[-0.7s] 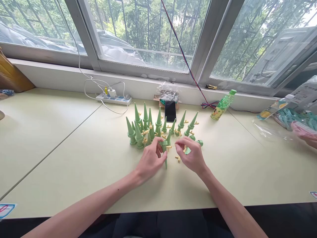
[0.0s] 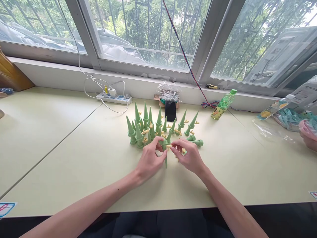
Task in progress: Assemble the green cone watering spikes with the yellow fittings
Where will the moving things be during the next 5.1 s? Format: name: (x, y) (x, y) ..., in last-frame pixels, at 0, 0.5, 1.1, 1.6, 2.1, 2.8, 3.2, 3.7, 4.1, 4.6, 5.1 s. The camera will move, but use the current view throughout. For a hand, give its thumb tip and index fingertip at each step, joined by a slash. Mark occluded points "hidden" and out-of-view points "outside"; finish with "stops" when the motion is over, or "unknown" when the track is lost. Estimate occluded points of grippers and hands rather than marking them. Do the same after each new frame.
green cone watering spike: (165, 150) (164, 150) (164, 150) (164, 151) (164, 150) (164, 150) (164, 149) (164, 147) stops
right hand: (172, 148)/(171, 149) (173, 146)/(170, 147) (174, 143)/(175, 152) (173, 145)/(175, 155) (172, 147)/(171, 148) (173, 145)/(175, 153) (171, 147)/(171, 147) (172, 143)/(173, 148) (171, 142)/(173, 149) (169, 143)/(168, 144) (170, 141)/(172, 149)

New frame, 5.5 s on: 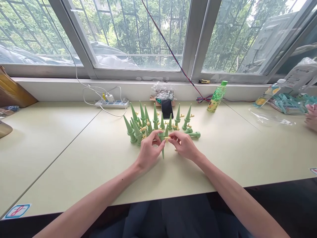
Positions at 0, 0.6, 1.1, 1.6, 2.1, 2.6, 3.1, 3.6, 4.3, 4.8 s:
green cone watering spike: (162, 142) (163, 142) (163, 142) (166, 137) (160, 136) (158, 135) stops
green cone watering spike: (194, 135) (194, 135) (194, 135) (194, 135) (194, 135) (189, 135) (185, 135) (185, 135) (182, 133) (175, 139)
left hand: (166, 141)/(165, 134) (167, 142)/(165, 133) (168, 142)/(165, 133) (168, 143)/(169, 135) (164, 139)/(161, 141) (162, 138)/(159, 137) (170, 150)/(170, 154) (171, 152)/(170, 157) (169, 149)/(170, 153) (168, 144)/(168, 137)
right hand: (169, 139)/(169, 140) (170, 138)/(171, 142) (171, 138)/(174, 145) (174, 132)/(176, 141) (175, 130)/(177, 139) (183, 128)/(182, 131) (184, 137)/(181, 134) (185, 136)/(180, 136) (180, 130)/(176, 131) (178, 130)/(179, 131)

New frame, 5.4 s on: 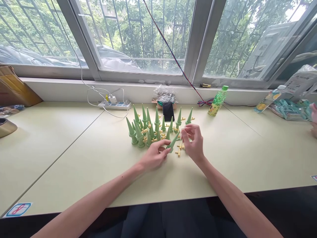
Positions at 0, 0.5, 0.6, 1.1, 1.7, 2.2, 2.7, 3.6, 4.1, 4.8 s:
green cone watering spike: (173, 142) (168, 140) (169, 139) (167, 139) (168, 139) (168, 139) (167, 139) (166, 140) stops
yellow valve fitting: (181, 147) (181, 147) (181, 147) (179, 146) (179, 144) (174, 142) (174, 137) (171, 139) stops
left hand: (173, 148)/(174, 145) (170, 143)/(173, 141) (170, 143)/(173, 142) (170, 143)/(173, 144) (170, 142)/(174, 143) (168, 141)/(174, 141) (169, 140)/(173, 142) (170, 141)/(171, 144) (170, 142)/(172, 142) (172, 145)/(169, 147)
right hand: (183, 131)/(186, 128) (185, 133)/(182, 132) (184, 135)/(180, 134) (179, 145)/(178, 143) (181, 145)/(178, 146) (177, 141)/(177, 147) (178, 134)/(177, 137) (175, 137)/(173, 139) (174, 137)/(173, 139) (175, 137)/(176, 144)

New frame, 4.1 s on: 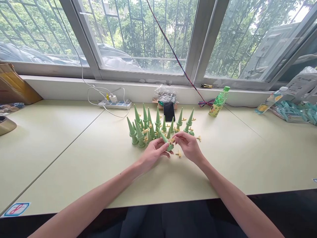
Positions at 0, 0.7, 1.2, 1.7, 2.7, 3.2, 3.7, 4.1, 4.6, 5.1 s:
green cone watering spike: (166, 141) (166, 141) (165, 140) (166, 140) (170, 147) (168, 141) (168, 143) (170, 146) (169, 143) (169, 141)
left hand: (171, 143)/(173, 143) (172, 146)/(170, 147) (171, 143)/(171, 142) (171, 146)/(168, 149) (170, 142)/(168, 153) (170, 146)/(167, 150) (165, 137)/(171, 156) (169, 142)/(171, 153) (171, 148)/(173, 147) (167, 139)/(169, 157)
right hand: (175, 138)/(174, 140) (175, 138)/(177, 144) (173, 140)/(170, 138) (173, 140)/(176, 148) (175, 139)/(177, 146) (175, 138)/(179, 147) (176, 139)/(178, 147) (175, 140)/(179, 148) (174, 140)/(179, 149) (176, 138)/(179, 146)

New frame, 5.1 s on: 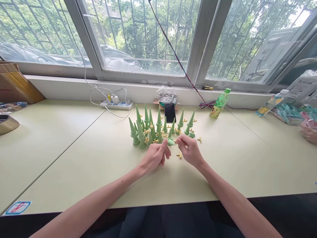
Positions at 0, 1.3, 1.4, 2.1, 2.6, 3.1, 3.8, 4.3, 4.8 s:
left hand: (168, 140)/(170, 158) (172, 146)/(167, 151) (171, 143)/(168, 151) (171, 143)/(170, 154) (172, 150)/(168, 153) (170, 142)/(169, 145) (173, 145)/(172, 155) (171, 149)/(172, 149) (171, 147)/(171, 139)

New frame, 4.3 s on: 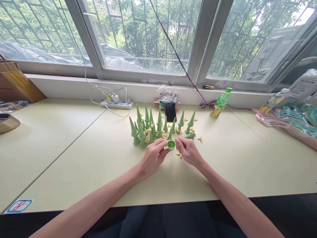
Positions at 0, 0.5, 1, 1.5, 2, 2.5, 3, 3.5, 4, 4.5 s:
green cone watering spike: (171, 145) (170, 141) (169, 144) (169, 148) (168, 151) (169, 146) (169, 147) (168, 150) (164, 152) (164, 154)
left hand: (171, 148)/(172, 149) (172, 147)/(171, 138) (170, 141)/(170, 138) (170, 140)/(169, 144) (169, 139)/(168, 148) (170, 142)/(170, 141) (170, 141)/(170, 142) (169, 139)/(169, 145) (172, 140)/(173, 143) (172, 142)/(172, 149)
right hand: (176, 139)/(181, 149) (176, 137)/(181, 148) (174, 140)/(177, 149) (173, 142)/(177, 150) (172, 145)/(178, 151) (173, 143)/(177, 150) (172, 143)/(176, 151) (172, 144)/(174, 151) (171, 146)/(179, 155) (170, 146)/(179, 156)

